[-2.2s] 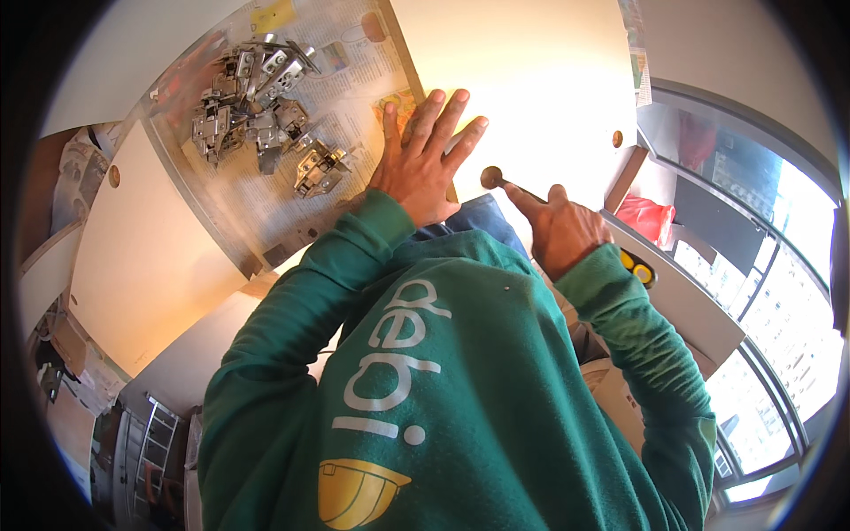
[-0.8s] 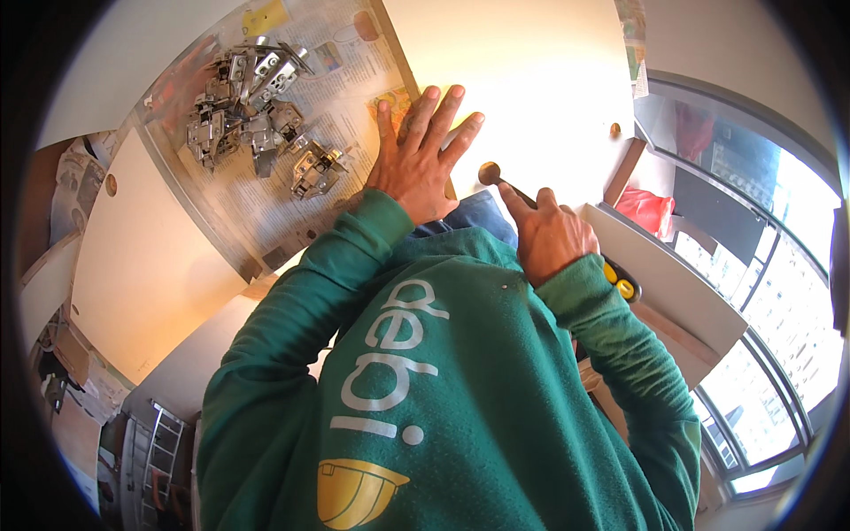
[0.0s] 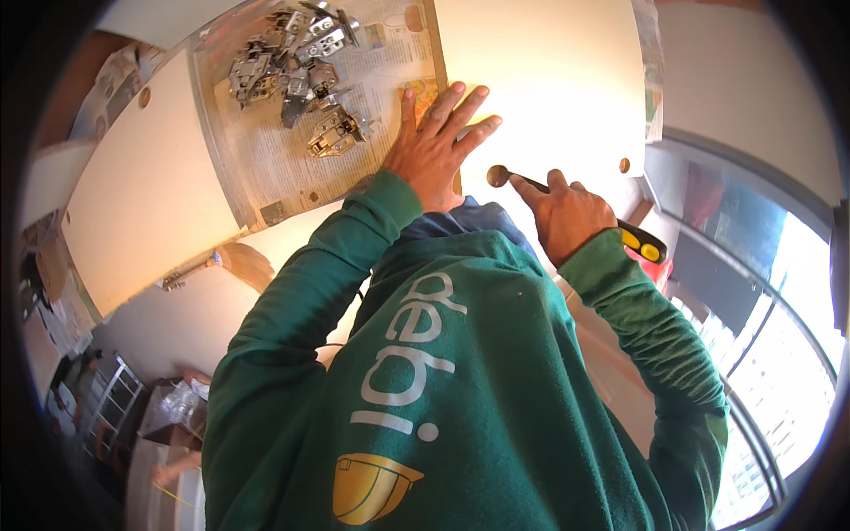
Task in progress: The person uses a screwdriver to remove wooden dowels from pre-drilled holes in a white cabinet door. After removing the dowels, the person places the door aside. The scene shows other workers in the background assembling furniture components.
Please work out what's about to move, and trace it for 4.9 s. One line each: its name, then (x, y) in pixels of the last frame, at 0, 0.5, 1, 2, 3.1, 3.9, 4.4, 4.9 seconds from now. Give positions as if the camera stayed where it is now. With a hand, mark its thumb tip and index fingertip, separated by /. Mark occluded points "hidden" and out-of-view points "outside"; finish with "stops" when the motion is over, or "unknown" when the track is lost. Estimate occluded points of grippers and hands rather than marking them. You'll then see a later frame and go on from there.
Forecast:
white cabinet door with two round holes: (538, 73) (540, 65) (538, 47) (540, 55) (542, 67) (540, 89) (529, 91) (519, 83)
metal file tool with black and yellow handle: (584, 215) (584, 146) (585, 127) (585, 161) (563, 239) (532, 256) (520, 268) (507, 264)
left hand: (461, 191)/(499, 120) (443, 161)/(489, 109) (433, 157)/(481, 103) (436, 160)/(481, 108) (478, 186)/(487, 131) (476, 193)/(485, 135) (470, 203)/(484, 142) (466, 208)/(482, 141)
right hand: (541, 206)/(529, 185) (541, 161)/(517, 153) (536, 155)/(528, 141) (544, 176)/(520, 164) (539, 221)/(519, 189) (517, 234)/(507, 196) (509, 248)/(506, 203) (496, 238)/(497, 200)

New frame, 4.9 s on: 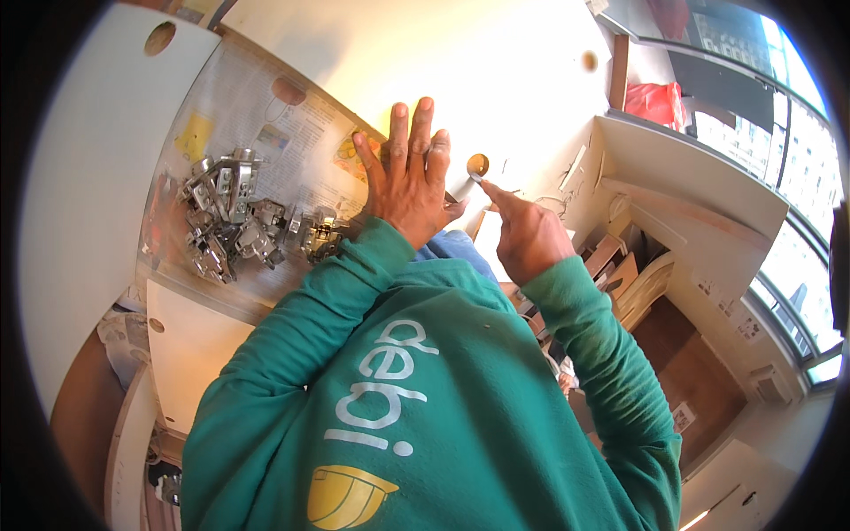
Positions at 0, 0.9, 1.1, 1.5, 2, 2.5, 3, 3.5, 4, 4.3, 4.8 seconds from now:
metal file tool with black and yellow handle: (529, 235) (518, 237) (525, 234) (523, 231) (524, 234) (521, 243) (516, 231) (528, 258) (515, 244) stops
right hand: (507, 219)/(488, 179) (506, 227)/(494, 185) (509, 223)/(499, 181) (504, 220)/(500, 184) (512, 232)/(507, 188) (508, 231)/(509, 196) (502, 221)/(509, 187) (513, 251)/(519, 207) (500, 230)/(506, 191) (511, 234)/(511, 188) (507, 231)/(507, 189)

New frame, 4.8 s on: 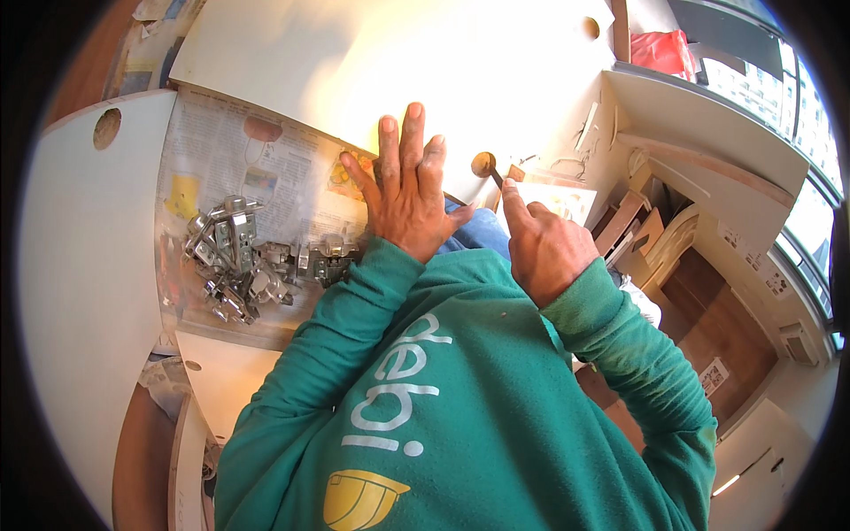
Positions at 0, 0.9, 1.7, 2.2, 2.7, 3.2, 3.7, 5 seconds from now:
white cabinet door with two round holes: (405, 56) (405, 61) (405, 54) (405, 53) (409, 46) (417, 39) (417, 32) (429, 33)
metal file tool with black and yellow handle: (537, 239) (538, 243) (536, 233) (523, 261) (507, 262) (494, 263) (505, 250) (493, 256)
left hand: (483, 199)/(435, 143) (478, 204)/(438, 149) (474, 198)/(435, 141) (469, 196)/(435, 145) (470, 201)/(430, 146) (470, 193)/(427, 141) (467, 192)/(430, 140) (462, 184)/(430, 138)
right hand: (522, 229)/(518, 182) (522, 236)/(513, 191) (520, 224)/(513, 180) (507, 222)/(496, 195) (483, 214)/(477, 233) (485, 207)/(466, 214) (487, 232)/(486, 218) (487, 201)/(470, 216)

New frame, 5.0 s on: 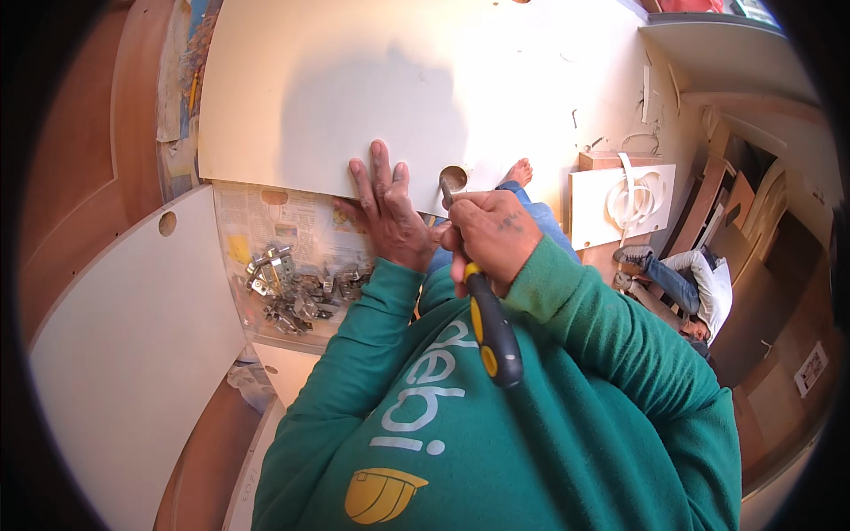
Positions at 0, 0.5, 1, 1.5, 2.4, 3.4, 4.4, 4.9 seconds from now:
white cabinet door with two round holes: (369, 77) (359, 70) (357, 59) (344, 64) (340, 58) hidden hidden hidden
metal file tool with black and yellow handle: (471, 265) (488, 275) (641, 181) outside outside hidden hidden hidden
left hand: (456, 197)/(405, 167) (456, 204)/(404, 164) (465, 218)/(400, 165) (347, 192)/(333, 212) (309, 179)/(346, 200) unknown
right hand: (455, 214)/(443, 231) (453, 230)/(451, 242) (629, 152)/(608, 147) outside/(613, 2) outside unknown

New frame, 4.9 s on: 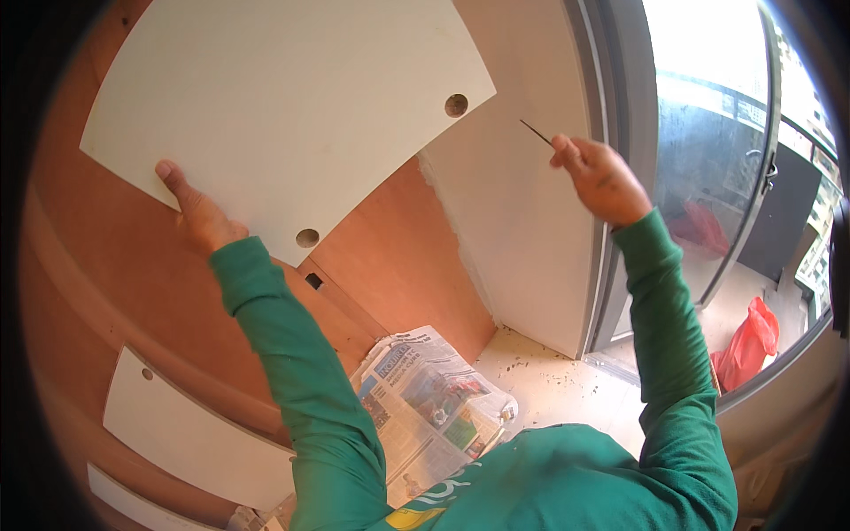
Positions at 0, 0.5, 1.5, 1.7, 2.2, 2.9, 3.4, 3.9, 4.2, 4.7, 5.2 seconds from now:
white cabinet door with two round holes: (286, 100) (299, 88) (444, 45) (455, 41) (465, 45) (498, 53) (502, 63) (479, 67) (454, 68) (430, 83) (448, 93)
metal file tool with black and yellow handle: (578, 162) (541, 182) (558, 177) (558, 175) (545, 207) (552, 206) (553, 211) (550, 213) (561, 227) (622, 166) (609, 175)
left hand: (165, 161)/(199, 178) (172, 142)/(204, 170) outside/(280, 103) outside/(286, 92) outside/(317, 58) outside/(363, 47) outside/(370, 64) outside/(329, 113) (307, 15)/(307, 99) (264, 64)/(235, 99) (258, 83)/(251, 122)
right hand: (558, 140)/(559, 153) (527, 178)/(518, 157) (551, 173)/(539, 159) (547, 167)/(538, 152) (535, 178)/(529, 182) (537, 184)/(529, 175) (544, 195)/(539, 178) (536, 194)/(533, 186) (552, 193)/(530, 189) (572, 164)/(615, 147) (595, 131)/(586, 143)

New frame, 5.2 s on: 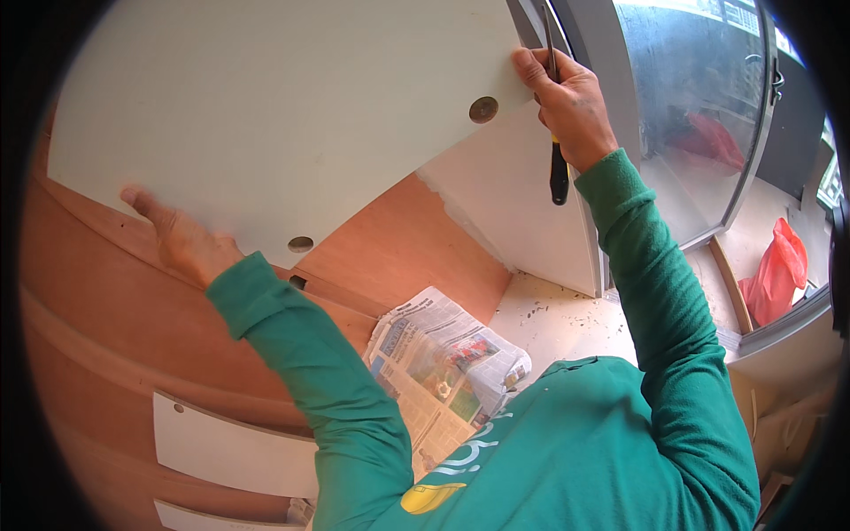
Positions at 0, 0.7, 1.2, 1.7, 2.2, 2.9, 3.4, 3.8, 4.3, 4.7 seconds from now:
white cabinet door with two round holes: (292, 93) (337, 122) (347, 137) (360, 158) (382, 194) (390, 270) (414, 299) (451, 344) (381, 396) (357, 359)
metal file tool with black and yellow handle: (555, 106) (568, 108) (581, 111) (602, 117) (589, 144) (534, 181) (518, 211) (555, 279) (492, 341) (500, 343)
left hand: (125, 192)/(160, 194) (208, 189)/(239, 184) (211, 182)/(232, 189) (229, 205)/(253, 199) (267, 267)/(287, 264) (315, 336)/(329, 335) (357, 361)/(367, 355) (392, 383)/(404, 385) (346, 446)/(361, 443) (313, 423)/(322, 420)
right hand: (517, 56)/(517, 72) (515, 52)/(532, 74) (532, 49)/(544, 69) (535, 63)/(555, 84) (513, 118)/(545, 132) (480, 198)/(523, 201) (488, 229)/(524, 233) (532, 296)/(558, 290) (482, 361)/(500, 347) (456, 317)/(475, 318)

